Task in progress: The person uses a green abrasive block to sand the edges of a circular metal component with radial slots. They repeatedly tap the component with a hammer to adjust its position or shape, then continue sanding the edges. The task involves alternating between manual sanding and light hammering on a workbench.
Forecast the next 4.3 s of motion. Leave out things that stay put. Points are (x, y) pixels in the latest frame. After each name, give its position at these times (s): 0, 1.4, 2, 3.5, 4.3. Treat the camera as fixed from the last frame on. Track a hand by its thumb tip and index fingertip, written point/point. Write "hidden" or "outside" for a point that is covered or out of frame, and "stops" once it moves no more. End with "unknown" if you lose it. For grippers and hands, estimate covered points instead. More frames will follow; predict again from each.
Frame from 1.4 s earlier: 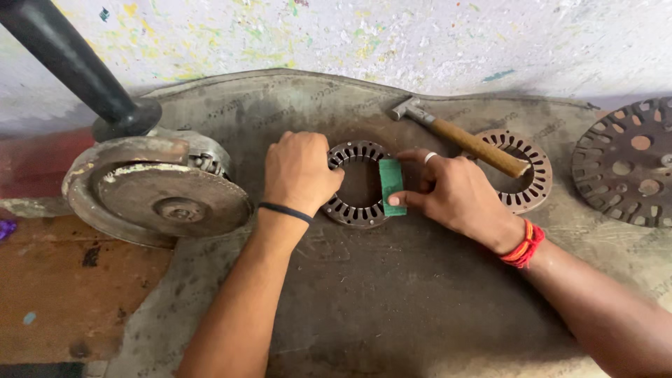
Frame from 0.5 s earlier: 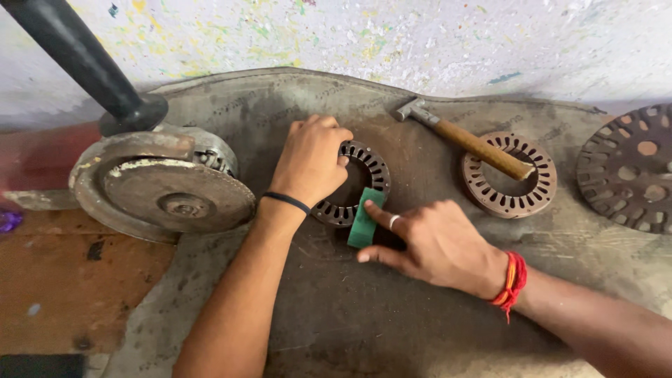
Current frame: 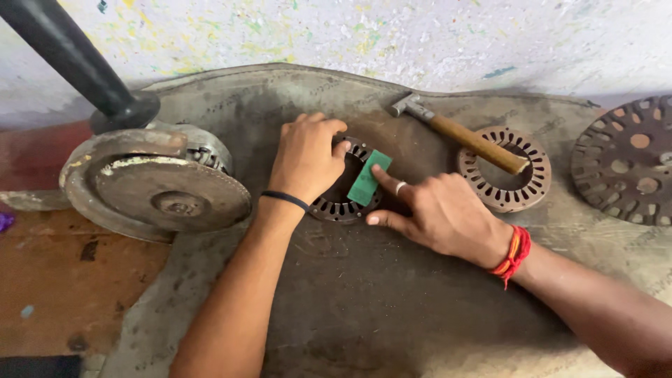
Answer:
green abrasive strip: (370, 178) (375, 156) (383, 154) (381, 160) (392, 211)
dark slotted metal ring: (342, 180) (337, 180) (340, 181) (335, 179) (344, 165)
left hand: (347, 144)/(343, 130) (344, 144)/(343, 135) (345, 144)/(344, 135) (342, 145)/(341, 135) (345, 138)/(335, 111)
right hand: (369, 222)/(376, 166) (362, 256)/(369, 181) (371, 211)/(381, 159) (358, 231)/(371, 180) (453, 145)/(467, 118)

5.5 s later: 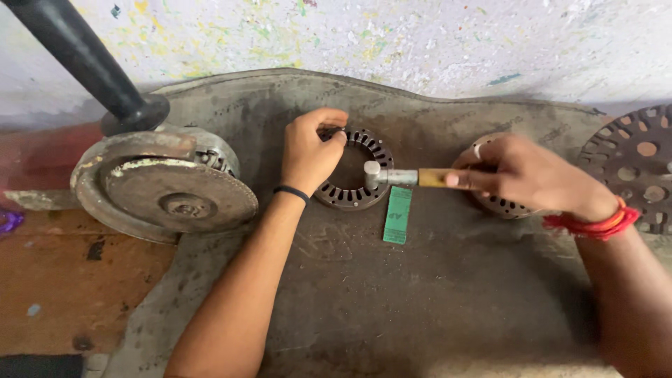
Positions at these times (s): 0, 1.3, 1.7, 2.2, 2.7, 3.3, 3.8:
hammer with wooden handle: (439, 178) (434, 175) (443, 167) (443, 171) (471, 148) (459, 148) (450, 151)
left hand: (339, 132)/(344, 114) (324, 130)/(341, 113) (327, 131)/(340, 115) stops
right hand: (451, 181)/(455, 182) (443, 155)/(480, 180) (454, 147)/(476, 175) (458, 147)/(476, 174) (470, 129)/(469, 152) (459, 128)/(468, 162) (459, 126)/(476, 159)

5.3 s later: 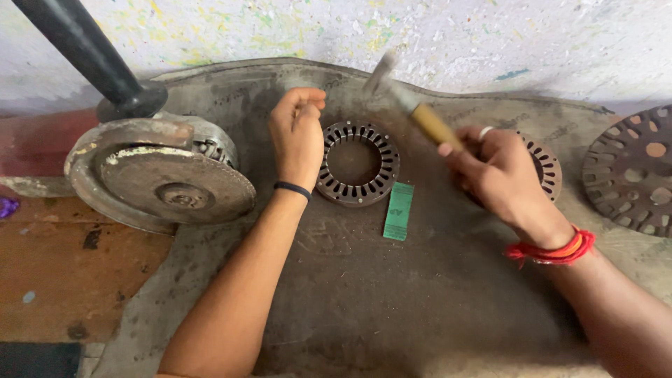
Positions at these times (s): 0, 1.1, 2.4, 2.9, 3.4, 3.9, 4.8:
hammer with wooden handle: (434, 126) (417, 150) (406, 148) (386, 165) (380, 177) (381, 186) (423, 184)
right hand: (442, 148)/(444, 157) (432, 158)/(438, 187) (416, 171)/(412, 191) (396, 190)/(395, 192) (398, 193)/(392, 184) (395, 203)/(400, 209) (439, 218)/(458, 218)

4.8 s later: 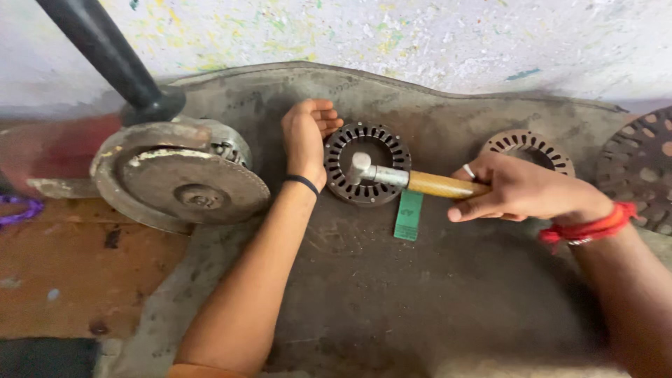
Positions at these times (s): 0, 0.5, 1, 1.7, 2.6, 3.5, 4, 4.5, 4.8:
hammer with wooden handle: (433, 185) (421, 191) (438, 184) (454, 183) (441, 178) (456, 174) (467, 167) (471, 159) (463, 160)
left hand: (312, 105)/(329, 106) (314, 106)/(334, 110) (316, 108)/(336, 111) (316, 106)/(336, 110) (316, 104)/(336, 111) (318, 104)/(338, 110) (320, 105)/(340, 111) (322, 105)/(342, 113) (325, 103)/(344, 111)
right hand: (448, 219)/(468, 219) (449, 208)/(450, 200) (433, 208)/(456, 202) (443, 198)/(450, 184) (444, 191)/(453, 179) (474, 179)/(471, 167) (473, 175)/(478, 170) (474, 167)/(479, 163) (471, 171)/(478, 163)

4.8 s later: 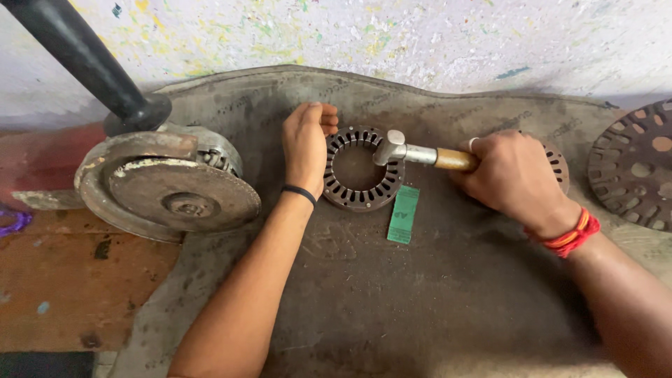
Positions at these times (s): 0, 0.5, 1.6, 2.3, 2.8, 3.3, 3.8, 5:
dark slotted metal ring: (361, 168) (362, 170) (372, 134) (372, 134) (366, 167) (357, 167) stops
hammer with wooden handle: (455, 160) (509, 118) (467, 133) (463, 132) (453, 132) (431, 142) (421, 153) (423, 142)
left hand: (315, 105)/(334, 113) (398, 217)/(371, 183) (382, 130)/(376, 115) (374, 127)/(360, 104) (362, 120)/(361, 144) (333, 117)/(328, 95) (328, 102)/(337, 98) (314, 100)/(330, 107)
right hand: (462, 170)/(469, 163) (472, 120)/(481, 142) (489, 167)/(467, 111) (478, 150)/(461, 106) (457, 153)/(455, 104) (443, 162)/(428, 120) (440, 175)/(418, 138) (434, 169)/(420, 125)

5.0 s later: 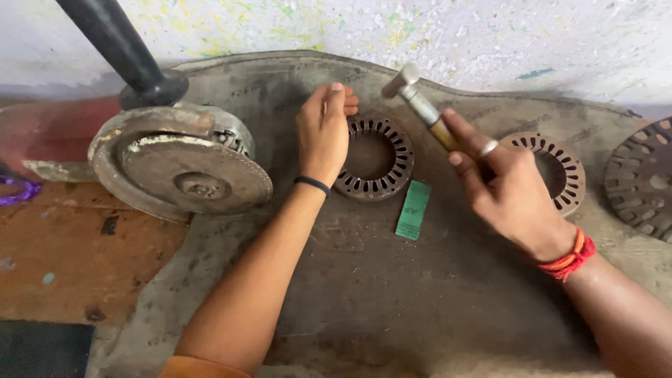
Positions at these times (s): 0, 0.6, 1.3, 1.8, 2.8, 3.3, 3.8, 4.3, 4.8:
hammer with wooden handle: (447, 135) (433, 155) (440, 141) (435, 155) (454, 141) (470, 148) (523, 169) (520, 161) (442, 130)
left hand: (336, 85)/(350, 93) (328, 85)/(343, 94) (327, 86)/(345, 96) (332, 86)/(348, 95) (331, 86)/(348, 95) (331, 85)/(348, 94) (336, 84)/(351, 94) (360, 85)/(364, 92) (355, 82)/(363, 102)
right hand: (456, 164)/(446, 117) (437, 172)/(432, 137) (449, 163)/(443, 132) (449, 166)/(446, 152) (458, 159)/(465, 159) (463, 171)/(478, 172) (472, 181)/(487, 185) (478, 151)/(491, 178) (397, 127)/(417, 147)

